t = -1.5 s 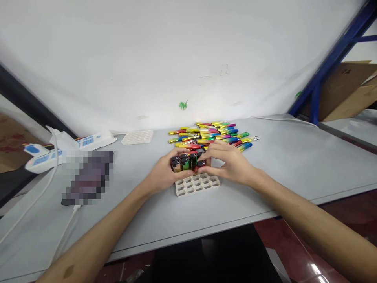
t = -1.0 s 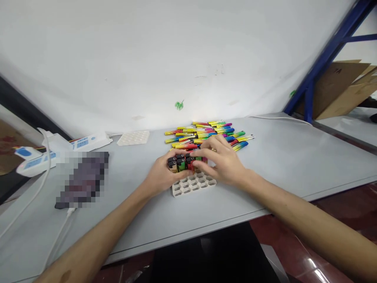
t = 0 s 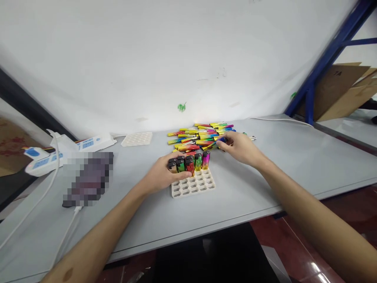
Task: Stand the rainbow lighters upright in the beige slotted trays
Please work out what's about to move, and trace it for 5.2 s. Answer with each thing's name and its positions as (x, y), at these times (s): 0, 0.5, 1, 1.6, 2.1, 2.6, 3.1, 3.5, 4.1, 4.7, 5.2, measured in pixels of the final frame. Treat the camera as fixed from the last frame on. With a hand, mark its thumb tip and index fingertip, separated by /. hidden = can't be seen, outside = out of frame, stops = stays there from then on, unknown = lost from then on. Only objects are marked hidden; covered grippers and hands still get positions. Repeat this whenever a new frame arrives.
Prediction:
blue and gold lighter: (219, 141) (221, 146) (231, 137) (226, 142) (221, 144) (205, 158) (199, 163) stops
blue and gold lighter: hidden hidden hidden hidden hidden hidden hidden hidden (233, 141) (228, 138) (219, 138)
right hand: (218, 143)/(220, 146) (219, 130)/(219, 142) (229, 124)/(232, 141) (224, 132)/(228, 146) (216, 131)/(213, 145) (208, 151)/(211, 147) (200, 168)/(203, 159) (199, 167)/(202, 156) (235, 142)/(231, 138) (225, 141)/(225, 138) (214, 139)/(218, 141)

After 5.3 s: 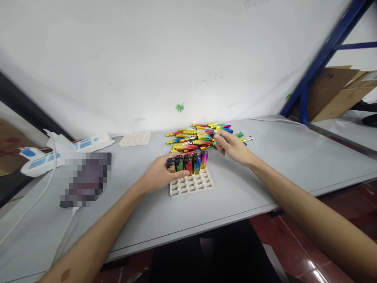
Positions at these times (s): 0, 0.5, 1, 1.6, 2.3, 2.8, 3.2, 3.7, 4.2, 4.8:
blue and gold lighter: (217, 139) (221, 143) (221, 141) (216, 148) (207, 161) stops
blue and gold lighter: hidden hidden hidden hidden hidden hidden (241, 146) (236, 148) (241, 144) (220, 144)
left hand: (192, 172)/(187, 163) (191, 172)/(188, 163) (191, 171)/(187, 163) (191, 173)/(187, 161) (190, 173)/(188, 160) (190, 172)/(188, 161) (191, 172)/(187, 163) (189, 174)/(186, 165) (169, 148)/(181, 158) (165, 162)/(178, 149)
right hand: (214, 135)/(218, 144) (217, 133)/(226, 149) (217, 131)/(225, 148) (213, 142)/(214, 148) (209, 163)/(214, 156) (208, 164)/(213, 159) (206, 168)/(212, 165) (233, 143)/(241, 149) (237, 143)/(246, 135) (219, 129)/(218, 149)

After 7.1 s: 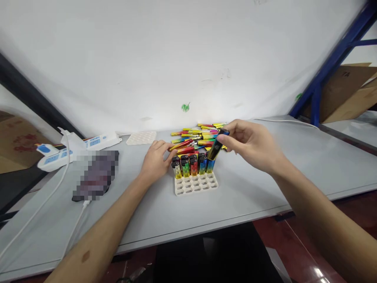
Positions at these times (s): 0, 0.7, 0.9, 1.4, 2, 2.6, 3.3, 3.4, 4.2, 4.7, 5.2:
blue and gold lighter: (216, 147) (178, 172) stops
red and gold lighter: (178, 145) (182, 147) (182, 148) (194, 138) (221, 138) (219, 138) (217, 133) (220, 136) (189, 173) (186, 173) (186, 173)
red and gold lighter: hidden hidden hidden hidden (175, 155) (175, 154) (179, 145) (179, 144) (183, 145) (185, 144) (189, 147)
left hand: (176, 150)/(177, 149) (178, 152)/(180, 150) (178, 150)/(180, 150) (181, 152)/(184, 140) (168, 162)/(177, 155) (169, 159)/(176, 154) (171, 145)/(175, 150) (171, 144)/(174, 152) (175, 145)/(178, 147) (177, 145)/(177, 147) (181, 145)/(184, 149)
right hand: (219, 136)/(222, 138) (182, 176)/(184, 171) (181, 155)/(185, 152) (200, 134)/(200, 136) (221, 123)/(220, 140) (219, 126)/(219, 141) (216, 126)/(214, 132) (217, 129)/(217, 134) (186, 181)/(190, 170) (202, 139)/(200, 141) (197, 145)/(197, 147)

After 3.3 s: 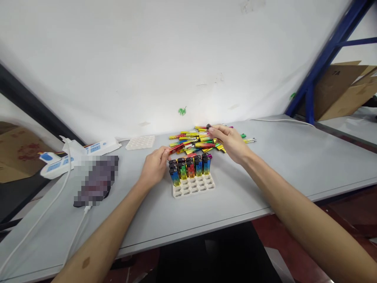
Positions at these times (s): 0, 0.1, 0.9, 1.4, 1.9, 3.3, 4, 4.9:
red and gold lighter: (212, 135) (215, 139) (186, 176) (183, 175) stops
red and gold lighter: (176, 149) (176, 147) (181, 147) (183, 147) (185, 150) (215, 142) (217, 138) (193, 176)
left hand: (169, 149)/(172, 154) (168, 148)/(172, 155) (173, 148)/(176, 150) (174, 148)/(175, 150) (177, 149)/(182, 152) (171, 169)/(181, 167) (174, 168)/(181, 169) (172, 163)/(179, 161)
right hand: (210, 129)/(209, 134) (211, 132)/(212, 136) (183, 184)/(187, 173) (198, 141)/(197, 144) (193, 148)/(193, 149) (213, 133)/(214, 146) (215, 130)/(217, 138) (188, 179)/(192, 168)

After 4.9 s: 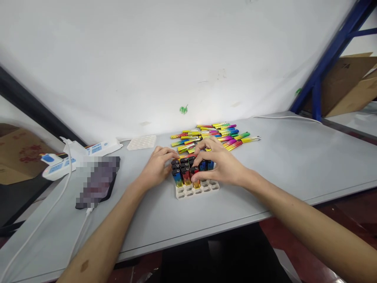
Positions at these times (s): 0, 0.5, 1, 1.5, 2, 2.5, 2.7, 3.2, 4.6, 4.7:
green and gold lighter: (183, 152) (184, 148) (186, 147) (189, 149) (227, 131) (219, 141) (220, 141) (220, 140) (203, 171) (204, 171)
red and gold lighter: hidden hidden hidden (190, 156) (190, 156) (182, 156) (180, 158) (176, 158) (177, 155) (178, 154)
left hand: (174, 163)/(181, 161) (176, 154)/(177, 153) (177, 153)/(179, 152) (182, 155)/(183, 153) (178, 167)/(190, 160) (173, 166)/(180, 162) (173, 166)/(182, 161) (170, 165)/(179, 156) (174, 164)/(178, 154) (174, 164)/(178, 154)
right hand: (191, 180)/(194, 168) (193, 181)/(198, 172) (193, 178)/(197, 169) (198, 149)/(200, 146) (226, 117)/(226, 125) (217, 127)/(218, 145) (218, 131)/(221, 145) (218, 132)/(221, 145) (201, 176)/(203, 166) (202, 176)/(204, 165)

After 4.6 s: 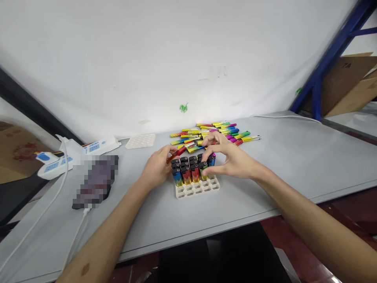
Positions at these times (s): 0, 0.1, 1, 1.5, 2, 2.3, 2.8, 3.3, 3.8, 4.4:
red and gold lighter: (177, 154) (178, 153) (203, 134) (218, 135) (222, 138) (224, 138) (224, 140) (228, 152) (214, 167) (211, 169)
magenta and gold lighter: hidden hidden (190, 156) (190, 156) (190, 156) (190, 156) (190, 156) (188, 155) (187, 156) (195, 145)
left hand: (174, 164)/(178, 153) (173, 163)/(178, 153) (201, 137)/(204, 138) (198, 153)/(200, 145) (183, 156)/(188, 155) (180, 159)/(189, 154) (180, 161)/(190, 155) (178, 161)/(186, 155) (176, 162)/(185, 155) (189, 150)/(188, 148)
right hand: (202, 176)/(204, 166) (202, 176)/(204, 165) (206, 132)/(204, 137) (217, 122)/(212, 136) (220, 127)/(223, 142) (222, 125)/(224, 142) (225, 123)/(216, 138) (223, 145)/(228, 149) (215, 169)/(221, 159) (210, 139)/(213, 148)

